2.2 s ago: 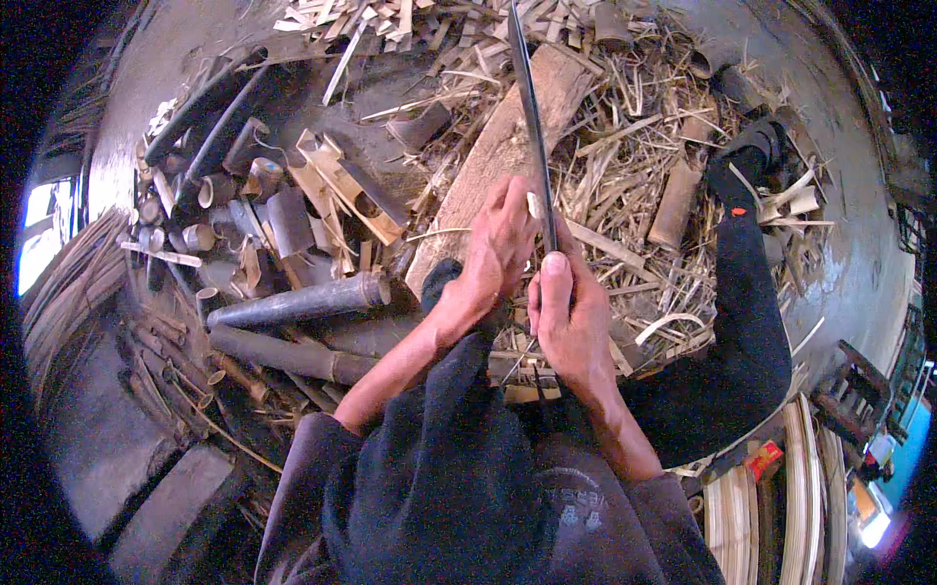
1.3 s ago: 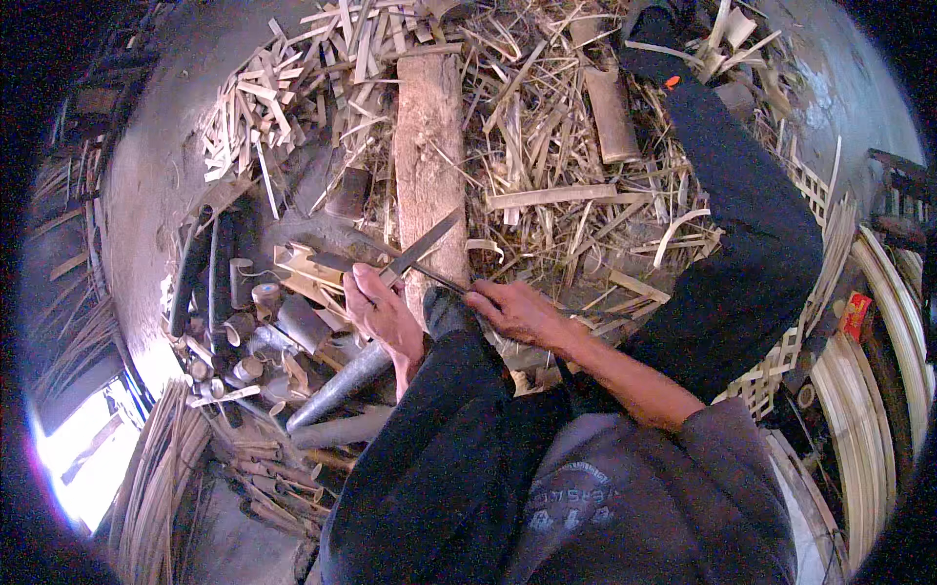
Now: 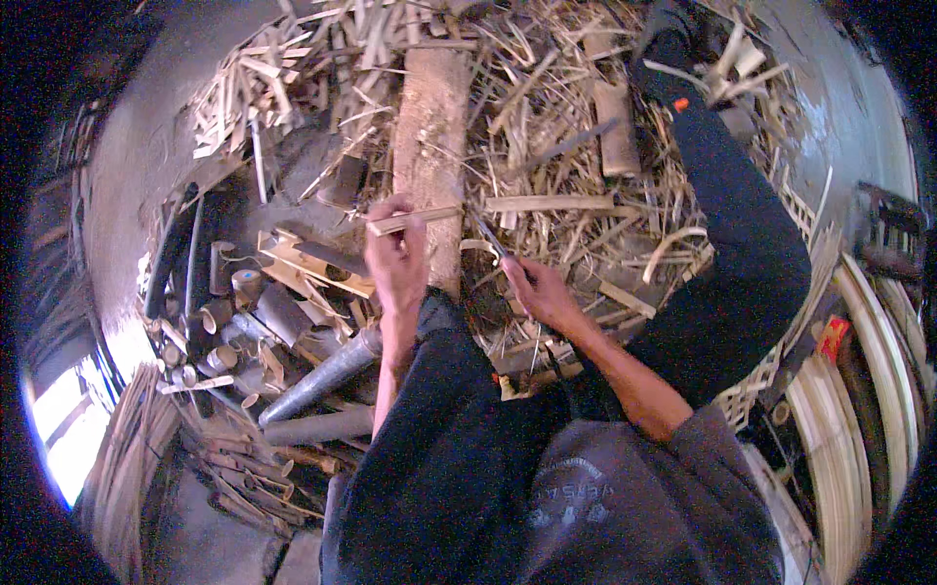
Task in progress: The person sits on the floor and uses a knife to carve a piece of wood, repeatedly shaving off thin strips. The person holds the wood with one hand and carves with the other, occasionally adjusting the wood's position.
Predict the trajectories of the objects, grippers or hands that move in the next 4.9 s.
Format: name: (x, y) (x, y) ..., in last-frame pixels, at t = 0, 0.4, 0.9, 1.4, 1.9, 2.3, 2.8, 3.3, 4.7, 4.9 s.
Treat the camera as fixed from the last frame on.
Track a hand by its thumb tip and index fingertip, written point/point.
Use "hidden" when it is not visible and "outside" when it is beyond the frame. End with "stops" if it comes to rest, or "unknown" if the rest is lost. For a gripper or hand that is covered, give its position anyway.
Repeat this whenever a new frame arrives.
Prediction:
large knife with dark handle: (493, 241) (445, 176) (431, 186) (435, 188) (422, 180) (405, 175) (409, 184) (397, 166) (433, 213) (432, 216)
pale flat bamboo strip: (414, 219) (413, 202) (454, 217) (455, 215) (452, 216) (447, 216) (447, 221) (428, 216) (422, 190) (427, 194)
left hand: (409, 217)/(406, 205) (431, 213)/(426, 201) (465, 233)/(457, 218) (464, 228)/(455, 217) (460, 222)/(450, 214) (451, 225)/(443, 216) (459, 246)/(414, 210) (399, 262)/(375, 241) (440, 168)/(425, 165) (441, 165)/(425, 163)
right hand: (509, 265)/(508, 266) (484, 237)/(473, 235) (478, 226)/(485, 292) (481, 227)/(488, 293) (466, 251)/(458, 238) (462, 263)/(453, 227) (462, 248)/(457, 221) (463, 253)/(472, 216) (470, 240)/(473, 233) (475, 246)/(475, 240)

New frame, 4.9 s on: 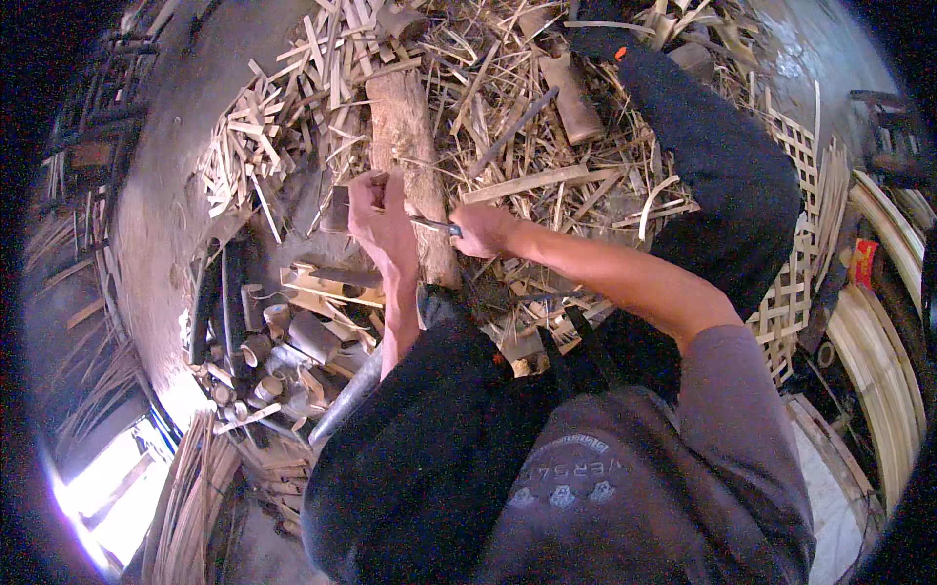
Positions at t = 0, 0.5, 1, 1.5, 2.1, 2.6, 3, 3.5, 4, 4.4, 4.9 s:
large knife with dark handle: (419, 221) (421, 222) (441, 250) (452, 213) (391, 263) (429, 238) (445, 223) (449, 218) (464, 216) stops
pale flat bamboo strip: (392, 202) (398, 210) (356, 226) (365, 220) (381, 234) (372, 239) (374, 235) (258, 210) (255, 182) stops
thick pale bamboo slat: hidden hidden hidden hidden hidden hidden hidden (346, 296) (346, 296) (336, 294) (323, 295)
left hand: (396, 174)/(384, 176) (378, 188)/(367, 198) (310, 225)/(310, 240) (314, 252)/(301, 257) (339, 253)/(290, 260) (335, 249)/(294, 249) (338, 242)/(301, 238) (235, 264)/(238, 265) (347, 283)/(338, 292) (337, 285)/(325, 301) (313, 285)/(313, 280)
right hand: (463, 239)/(463, 233) (466, 233)/(466, 226) (495, 267)/(491, 247) (497, 247)/(491, 219) (449, 290)/(466, 281) (459, 260)/(482, 259) (470, 255)/(488, 253) (483, 237)/(502, 234) (494, 239)/(509, 231) stops

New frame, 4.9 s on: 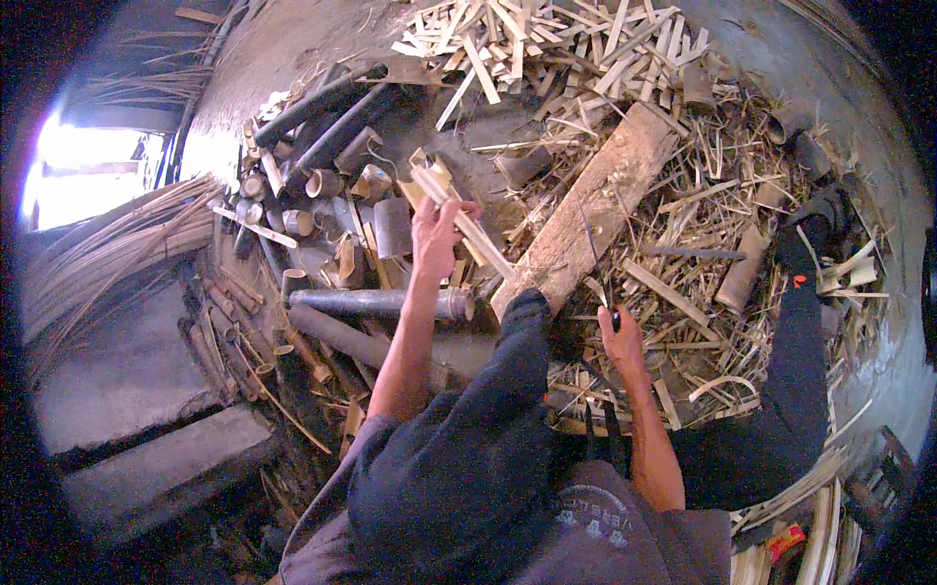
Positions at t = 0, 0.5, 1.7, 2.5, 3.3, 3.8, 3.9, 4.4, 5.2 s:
large knife with dark handle: (597, 266) (622, 224) (637, 221) (629, 222) (631, 204) (629, 192) (623, 201) (626, 206) (619, 218)
thick pale bamboo slat: (463, 222) (588, 261) (604, 245) (614, 249) (620, 245) (620, 238) (616, 236) (622, 248) (622, 258)
left hand: (455, 202)/(456, 198) (565, 224)/(572, 228) (592, 228)/(604, 258) (607, 236)/(612, 262) (612, 232)/(609, 259) (606, 227)/(607, 251) (608, 230)/(609, 252) (618, 235)/(616, 255) (588, 237)/(618, 261)
right hand: (603, 311)/(614, 311) (600, 302)/(642, 267) (648, 279)/(624, 294) (644, 277)/(616, 316) (631, 280)/(618, 270) (624, 282)/(625, 254) (626, 280)/(620, 263) (628, 274)/(614, 296) (625, 281)/(618, 290)

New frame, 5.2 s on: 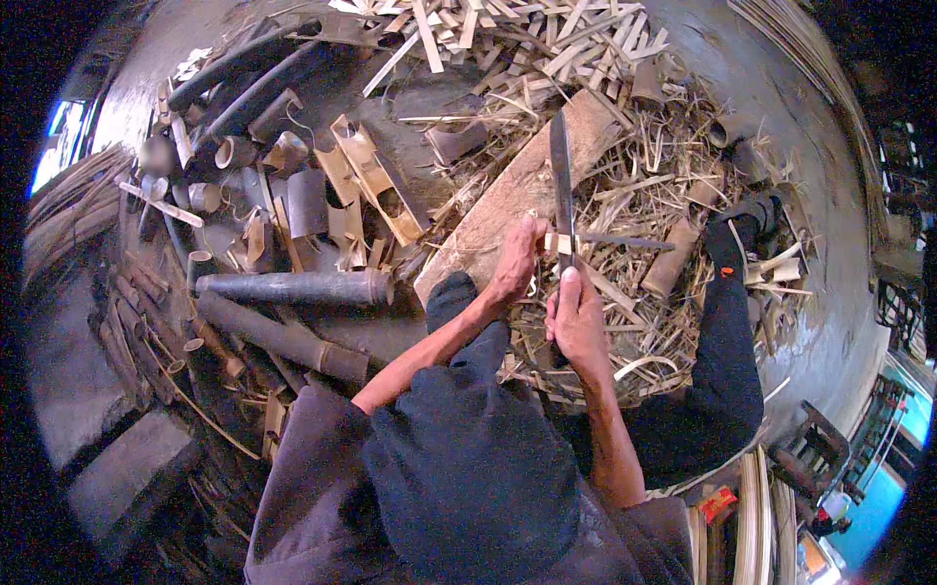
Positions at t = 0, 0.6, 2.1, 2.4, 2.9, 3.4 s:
large knife with dark handle: (564, 205) (549, 210) (558, 243) (561, 241) (556, 237) (548, 231)
thick pale bamboo slat: (559, 244) (549, 275) (518, 273) (524, 271) (535, 275) (532, 274)
left hand: (523, 220)/(550, 245) (567, 319)/(561, 250) (583, 358)/(572, 345) (589, 358)/(580, 344) (593, 366)/(582, 352) (587, 366)/(586, 350)
right hand: (567, 270)/(555, 277) (545, 312)/(547, 284) (545, 346)/(549, 340) (547, 342)/(550, 338) (545, 322)/(548, 322) (536, 300)/(538, 305)

